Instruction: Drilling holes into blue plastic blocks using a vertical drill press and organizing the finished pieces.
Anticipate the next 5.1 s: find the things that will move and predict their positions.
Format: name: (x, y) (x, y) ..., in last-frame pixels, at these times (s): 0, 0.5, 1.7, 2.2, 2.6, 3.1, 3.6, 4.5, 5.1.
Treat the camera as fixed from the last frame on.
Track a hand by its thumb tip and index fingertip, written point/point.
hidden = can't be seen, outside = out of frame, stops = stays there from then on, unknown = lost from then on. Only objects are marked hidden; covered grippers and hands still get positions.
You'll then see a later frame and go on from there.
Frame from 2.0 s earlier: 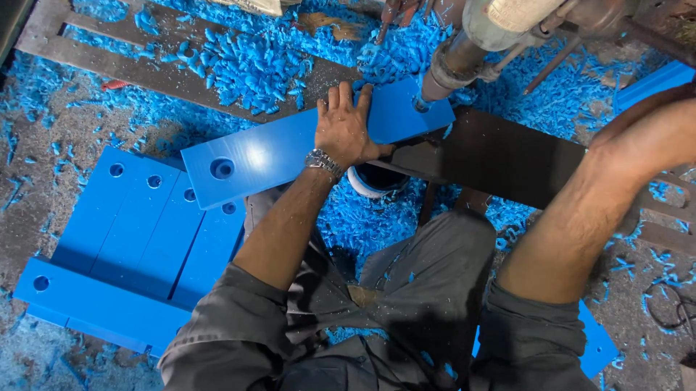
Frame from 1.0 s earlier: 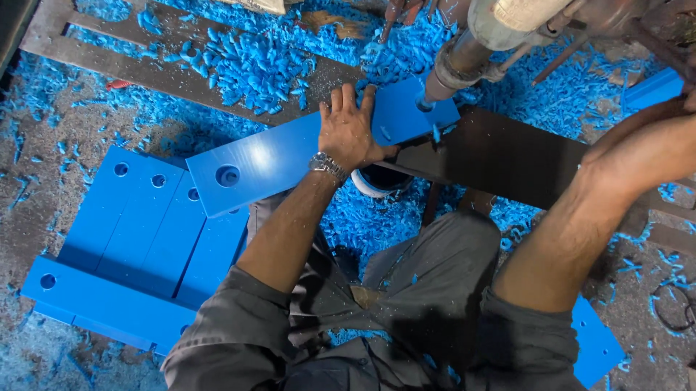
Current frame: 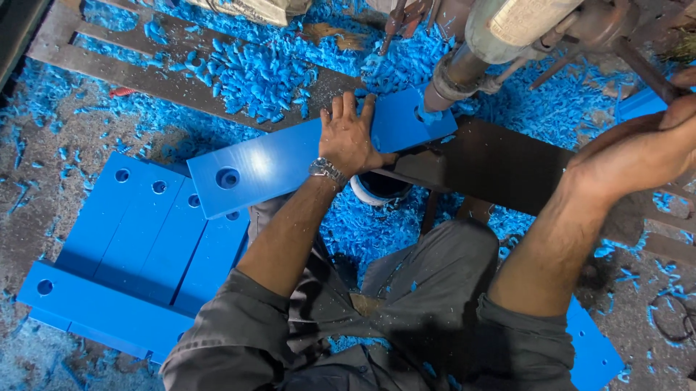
blue plastic block with two large counterbored holes: (322, 152) (323, 152) (324, 150) (330, 151) (325, 160) (322, 160) (341, 229) (355, 282) (356, 282)
metal spoked drill press feed handle: (609, 30) (604, 30) (612, 20) (603, 28) (596, 33) (588, 39) (570, 71) hidden hidden
left hand: (393, 161)/(370, 93) (394, 161)/(369, 95) (394, 162)/(369, 92) (396, 162)/(369, 92) (394, 167)/(367, 102) (394, 169)/(366, 104) (402, 262)/(401, 194) (421, 260)/(415, 229) (402, 242)/(401, 212)

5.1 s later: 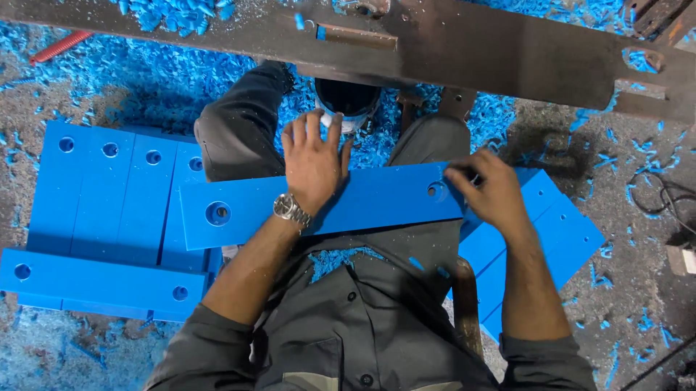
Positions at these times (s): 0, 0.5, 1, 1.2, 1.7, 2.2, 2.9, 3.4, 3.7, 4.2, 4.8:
blue plastic block with two large counterbored holes: (324, 205) (326, 200) (320, 202) (339, 204) (227, 249) (106, 251) (88, 269) (113, 260) (117, 256) (106, 247) (106, 247)
left hand: (363, 157)/(357, 126) (407, 210)/(403, 155) (369, 233)/(370, 167) (341, 239)/(346, 177) (226, 298)/(225, 238) (133, 286)/(80, 270) (123, 298)/(104, 312) (128, 301)/(82, 338) (133, 299)/(85, 334) (130, 298)/(84, 329) (330, 239)/(329, 213)
right hand: (447, 170)/(453, 166) (444, 179)/(453, 175) (497, 183)/(510, 189) (472, 181)/(482, 175) (347, 212)/(352, 188) (183, 262)/(187, 238) (145, 276)/(151, 264) (186, 269)/(186, 248) (190, 264)/(189, 243) (129, 273)/(130, 256) (443, 229)/(451, 222)

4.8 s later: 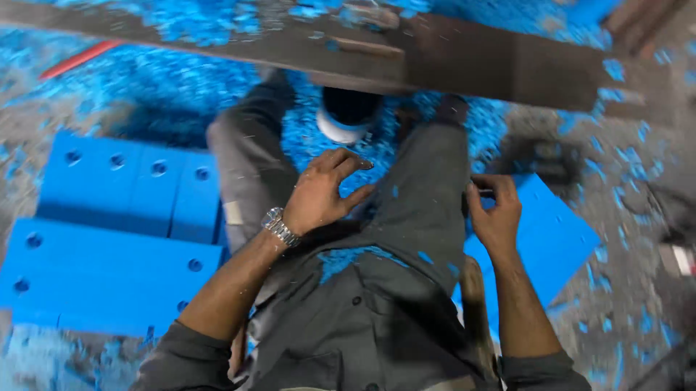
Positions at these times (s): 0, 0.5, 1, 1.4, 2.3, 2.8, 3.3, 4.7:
blue plastic block with small pilot holes: (502, 223) (502, 223) (524, 201) (522, 201) (383, 135) (254, 82) (264, 60) (288, 49)
left hand: (367, 192)/(365, 166) (436, 185)/(434, 167) (448, 173)/(447, 159) (433, 165)/(431, 151) (375, 222)/(407, 144) (282, 153)/(272, 83) (305, 136)/(306, 74) (357, 58)/outside
right hand: (466, 188)/(473, 181) (474, 258)/(495, 261) (464, 207)/(498, 233) (492, 233)/(498, 231) (405, 212)/(405, 147) outside outside outside

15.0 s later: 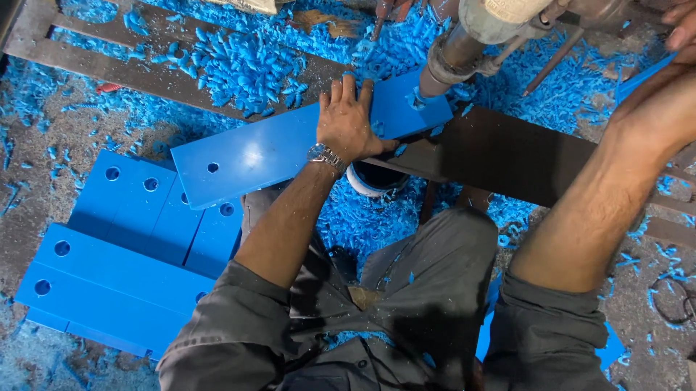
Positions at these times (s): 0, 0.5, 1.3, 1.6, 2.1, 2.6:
metal spoked drill press feed handle: (596, 9) (601, 8) (603, 14) (599, 22) stops
right hand: outside/(674, 59) outside/(672, 58) outside/(675, 63) outside/(670, 62) outside/(667, 62) (695, 54)/(667, 68)

